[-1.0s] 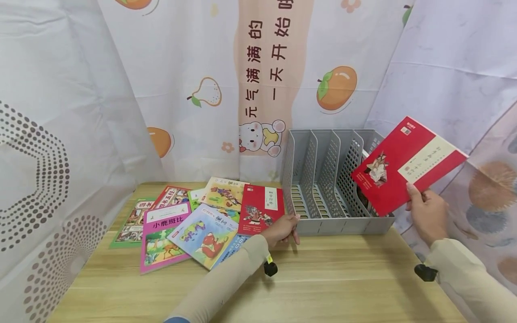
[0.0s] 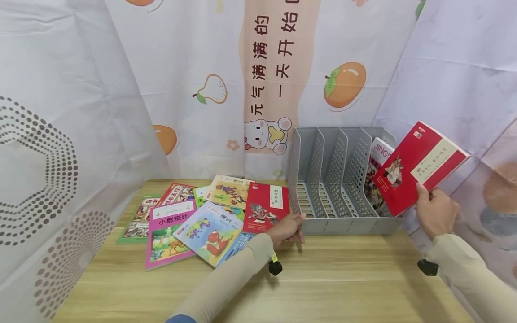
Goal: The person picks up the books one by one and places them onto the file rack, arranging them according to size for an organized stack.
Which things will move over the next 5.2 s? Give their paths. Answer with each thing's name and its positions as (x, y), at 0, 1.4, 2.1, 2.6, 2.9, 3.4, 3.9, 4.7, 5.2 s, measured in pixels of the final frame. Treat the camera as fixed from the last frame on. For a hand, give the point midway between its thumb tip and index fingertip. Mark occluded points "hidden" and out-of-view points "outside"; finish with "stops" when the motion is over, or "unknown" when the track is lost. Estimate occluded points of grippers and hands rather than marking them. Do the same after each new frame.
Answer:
red book with cream title strip: (418, 169) (390, 172) stops
left hand: (312, 222) (313, 224) (313, 223) (313, 222) (313, 221) (306, 222) (291, 213) (259, 211) (241, 213)
right hand: (429, 194) (397, 193) (390, 194) (392, 198) unknown

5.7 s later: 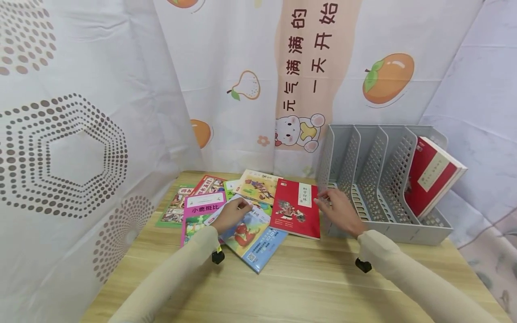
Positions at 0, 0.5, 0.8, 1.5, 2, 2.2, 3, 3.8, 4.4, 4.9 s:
red book with cream title strip and figures (幼学琼林): (296, 208) (296, 208) (296, 208) (296, 208) (299, 208) (300, 206) (279, 180) (285, 190) (298, 183) (315, 177)
left hand: (255, 208) (262, 210) (268, 212) (280, 218) (291, 218) (295, 219) (262, 197) (267, 207) (274, 213) (284, 213)
right hand: (322, 200) (314, 206) (311, 211) (311, 214) (310, 214) (311, 214) (307, 211) (296, 213) (306, 207) (320, 204)

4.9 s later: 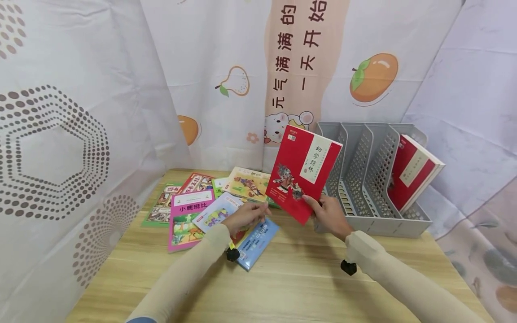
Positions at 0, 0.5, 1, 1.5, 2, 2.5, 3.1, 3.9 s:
red book with cream title strip and figures (幼学琼林): (304, 174) (324, 168) (346, 165) (370, 164) (388, 165) (402, 166) (445, 161) (454, 166)
left hand: (274, 210) (293, 218) (308, 219) (324, 221) stops
right hand: (309, 201) (328, 198) (347, 194) (369, 194) (384, 196) (398, 200) (435, 195) (450, 201)

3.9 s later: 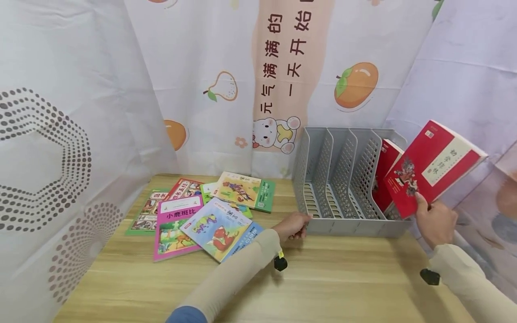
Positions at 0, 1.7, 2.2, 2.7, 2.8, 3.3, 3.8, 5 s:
red book with cream title strip and figures (幼学琼林): (431, 168) (395, 175) stops
left hand: (314, 225) (316, 226) (316, 226) (316, 224) (315, 222) (298, 208) (274, 209) (218, 211)
right hand: (429, 201) (403, 194) (401, 195) (397, 198) (395, 196) (375, 193) (342, 192) (276, 211)

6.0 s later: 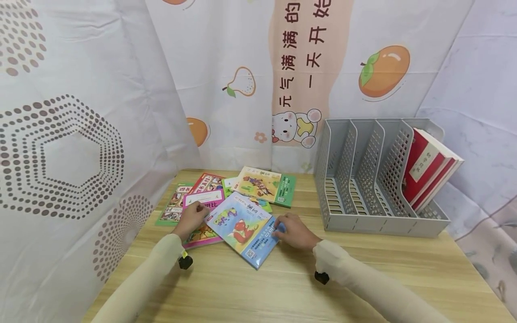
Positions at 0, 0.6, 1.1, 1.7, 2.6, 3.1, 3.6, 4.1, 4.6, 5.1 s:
light blue book with fox cover: (245, 229) (245, 228) (244, 227) (245, 215) (256, 222) (272, 217) (299, 196) (325, 186) (351, 175) (370, 172)
left hand: (211, 211) (216, 220) (234, 223) (233, 210) (241, 212) (257, 214) (273, 213) (293, 219) (311, 221) (330, 220)
right hand: (278, 233) (278, 227) (278, 227) (284, 215) (282, 225) (293, 226) (321, 211) (345, 202) (368, 194) (385, 191)

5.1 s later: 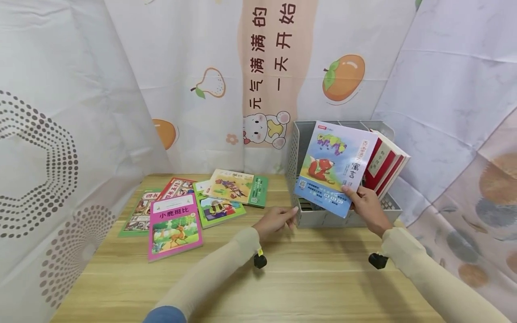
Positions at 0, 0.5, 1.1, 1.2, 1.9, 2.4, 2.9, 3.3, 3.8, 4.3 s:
light blue book with fox cover: (336, 169) (346, 165) (363, 160) (368, 160) (391, 159) (390, 163) (378, 165) (371, 167) (362, 169) (361, 169)
right hand: (349, 187) (357, 184) (373, 181) (377, 181) (399, 183) (397, 184) (388, 188) (382, 191) (369, 192) (374, 187)

